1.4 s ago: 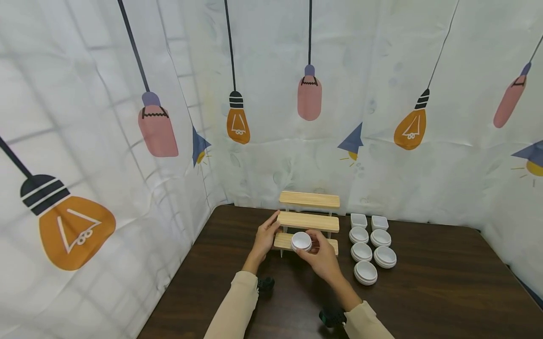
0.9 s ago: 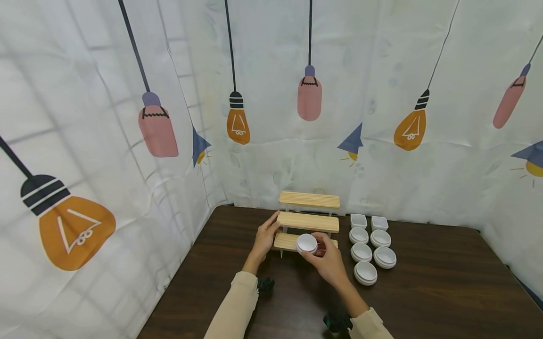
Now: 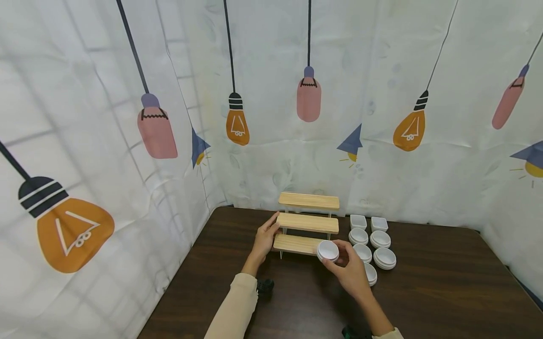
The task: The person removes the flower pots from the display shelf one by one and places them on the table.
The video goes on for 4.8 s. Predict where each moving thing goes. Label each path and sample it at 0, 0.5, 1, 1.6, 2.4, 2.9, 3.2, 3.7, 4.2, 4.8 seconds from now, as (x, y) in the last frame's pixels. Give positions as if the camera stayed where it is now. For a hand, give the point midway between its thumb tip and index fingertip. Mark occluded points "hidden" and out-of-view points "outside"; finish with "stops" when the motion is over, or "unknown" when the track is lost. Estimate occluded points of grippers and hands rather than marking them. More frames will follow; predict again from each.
small round white flower pot: (327, 251) (341, 254) (352, 255) (367, 259) (387, 268) (392, 273) (392, 275) stops
right hand: (320, 254) (334, 255) (345, 256) (361, 261) (382, 270) (387, 275) (387, 278) stops

